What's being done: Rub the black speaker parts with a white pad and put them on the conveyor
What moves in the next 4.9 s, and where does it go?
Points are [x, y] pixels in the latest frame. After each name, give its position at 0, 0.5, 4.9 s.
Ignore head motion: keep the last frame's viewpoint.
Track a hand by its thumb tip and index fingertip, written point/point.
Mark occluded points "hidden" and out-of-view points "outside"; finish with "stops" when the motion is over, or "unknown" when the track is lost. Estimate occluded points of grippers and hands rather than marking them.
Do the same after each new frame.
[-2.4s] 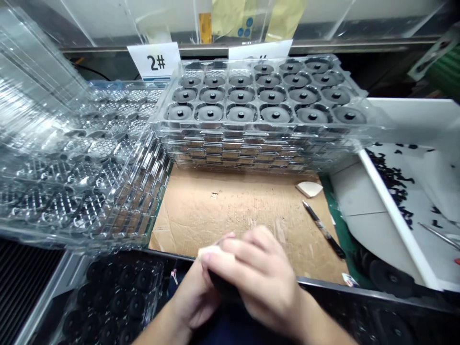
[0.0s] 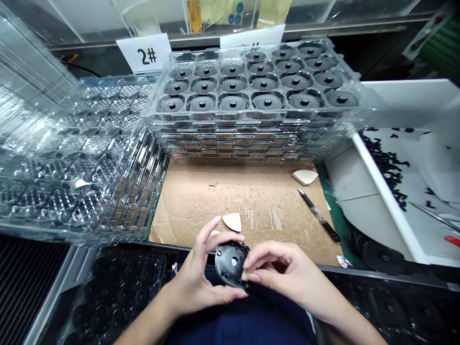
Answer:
black round speaker part: [232, 264] [145, 261] [82, 206]
left hand: [238, 290]/[221, 219] [122, 259]/[133, 276] [226, 262]/[232, 230]
right hand: [243, 276]/[240, 269] [273, 218]/[266, 212] [234, 291]/[232, 234]

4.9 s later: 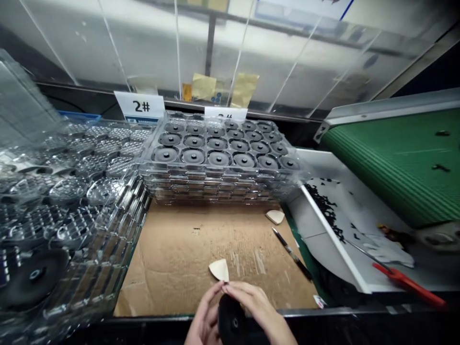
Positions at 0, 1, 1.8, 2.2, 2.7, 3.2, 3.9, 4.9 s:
black round speaker part: [234, 321] [192, 280] [213, 302] [212, 294] [199, 290] [202, 283] [202, 301] [204, 300]
white triangular pad: [219, 270] [216, 282] [230, 288] [199, 306] [227, 281] [211, 274] [201, 272] [223, 288]
left hand: [221, 332]/[221, 283] [183, 282]/[188, 263] [205, 308]/[208, 273] [209, 324]/[215, 286] [183, 297]/[196, 266] [195, 289]/[194, 260] [203, 298]/[200, 265] [186, 313]/[203, 271]
right hand: outside/[227, 290] [216, 280]/[207, 272] [234, 297]/[217, 289] [216, 306]/[195, 305] [228, 285]/[221, 272] [228, 272]/[219, 262] [208, 283]/[194, 279] [229, 278]/[222, 274]

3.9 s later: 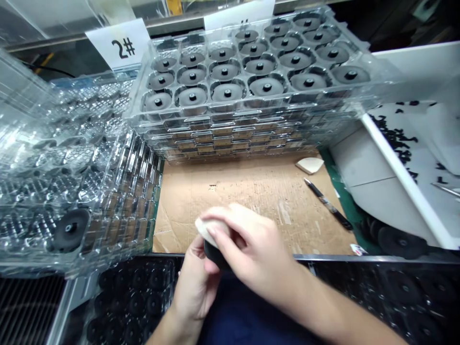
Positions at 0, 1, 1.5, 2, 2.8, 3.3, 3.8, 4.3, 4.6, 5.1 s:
black round speaker part: [216, 252] [214, 254] [217, 261] [219, 269] [210, 249] [222, 260] [221, 257] [220, 255] [225, 250] [224, 257]
white triangular pad: [208, 229] [243, 237] [220, 242] [193, 251] [220, 275] [239, 252] [201, 266] [253, 246] [265, 230] [217, 297]
left hand: [214, 251]/[214, 220] [192, 266]/[215, 225] unknown
right hand: [217, 240]/[201, 236] [249, 228]/[241, 225] [220, 256]/[207, 255] [222, 249]/[204, 250] [214, 264]/[195, 265] [247, 255]/[228, 255] [237, 260]/[213, 263] [255, 248]/[247, 238] [260, 234]/[251, 219] [238, 294]/[211, 283]

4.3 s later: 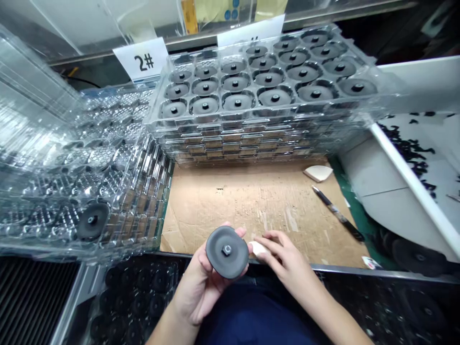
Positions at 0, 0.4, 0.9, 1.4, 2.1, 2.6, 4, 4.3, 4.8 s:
black round speaker part: [227, 252] [231, 248] [231, 254] [242, 279] [243, 283] [231, 259] [227, 274] [220, 262] [234, 272]
white triangular pad: [259, 250] [272, 232] [224, 286] [238, 240] [226, 266] [214, 291] [230, 254] [248, 241] [229, 253]
left hand: [206, 254]/[225, 227] [216, 249]/[228, 225] [234, 268]/[234, 236] [229, 282]/[244, 250] [238, 273]/[240, 247] [228, 269]/[229, 235] [218, 269]/[226, 231] [199, 268]/[215, 233] [217, 267]/[239, 243]
right hand: [261, 252]/[252, 242] [266, 236]/[258, 222] [245, 286]/[219, 274] [259, 247]/[234, 243] [256, 272]/[228, 270] [236, 286]/[212, 280] [249, 264]/[224, 259] [254, 235]/[242, 229] [243, 260]/[221, 261]

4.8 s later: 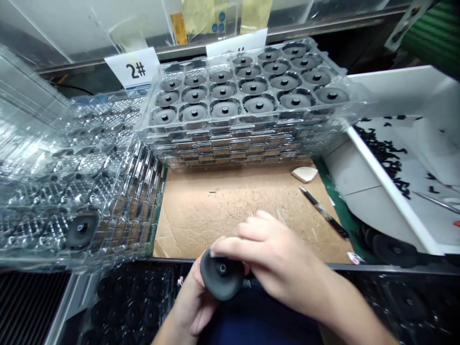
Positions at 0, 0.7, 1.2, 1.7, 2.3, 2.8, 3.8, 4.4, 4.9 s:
black round speaker part: [222, 272] [204, 262] [219, 258] [214, 264] [215, 270] [228, 288] [210, 267] [217, 262] [226, 294]
white triangular pad: [215, 253] [252, 226] [233, 251] [221, 289] [254, 244] [204, 257] [195, 261] [237, 263] [240, 246]
left hand: [205, 267]/[228, 244] [182, 277]/[203, 233] [205, 267]/[212, 230] [208, 278]/[212, 234] [192, 279]/[213, 237] [208, 279]/[224, 242] [200, 268]/[206, 235] [205, 282]/[209, 235] [213, 273]/[228, 253]
right hand: [228, 259]/[208, 261] [254, 229]/[239, 223] [247, 255]/[230, 236] [234, 282]/[210, 274] [257, 239]/[247, 228] [240, 272]/[214, 263] [230, 273]/[211, 248] [246, 263]/[226, 254] [228, 268]/[203, 280]

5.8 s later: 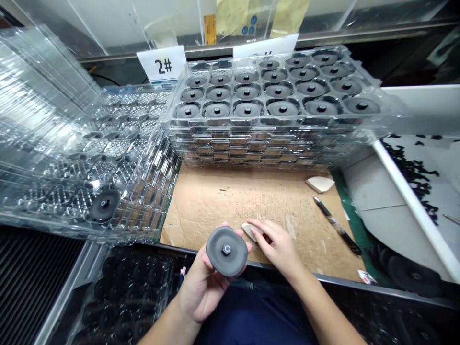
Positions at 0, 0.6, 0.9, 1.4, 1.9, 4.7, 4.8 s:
black round speaker part: [226, 251] [221, 240] [220, 238] [239, 245] [252, 250] hidden hidden
white triangular pad: [251, 231] [261, 228] [255, 225] stops
black round speaker part: hidden hidden hidden hidden hidden outside [399, 239]
left hand: [206, 251]/[221, 226] [213, 248]/[213, 218] [201, 246]/[218, 218] [243, 266]/[215, 223] [254, 277]/[254, 231] unknown
right hand: [255, 229]/[248, 223] [263, 225]/[252, 215] [261, 224]/[254, 213] [271, 237]/[260, 227] [262, 256]/[264, 253] outside [394, 255]/[348, 206]

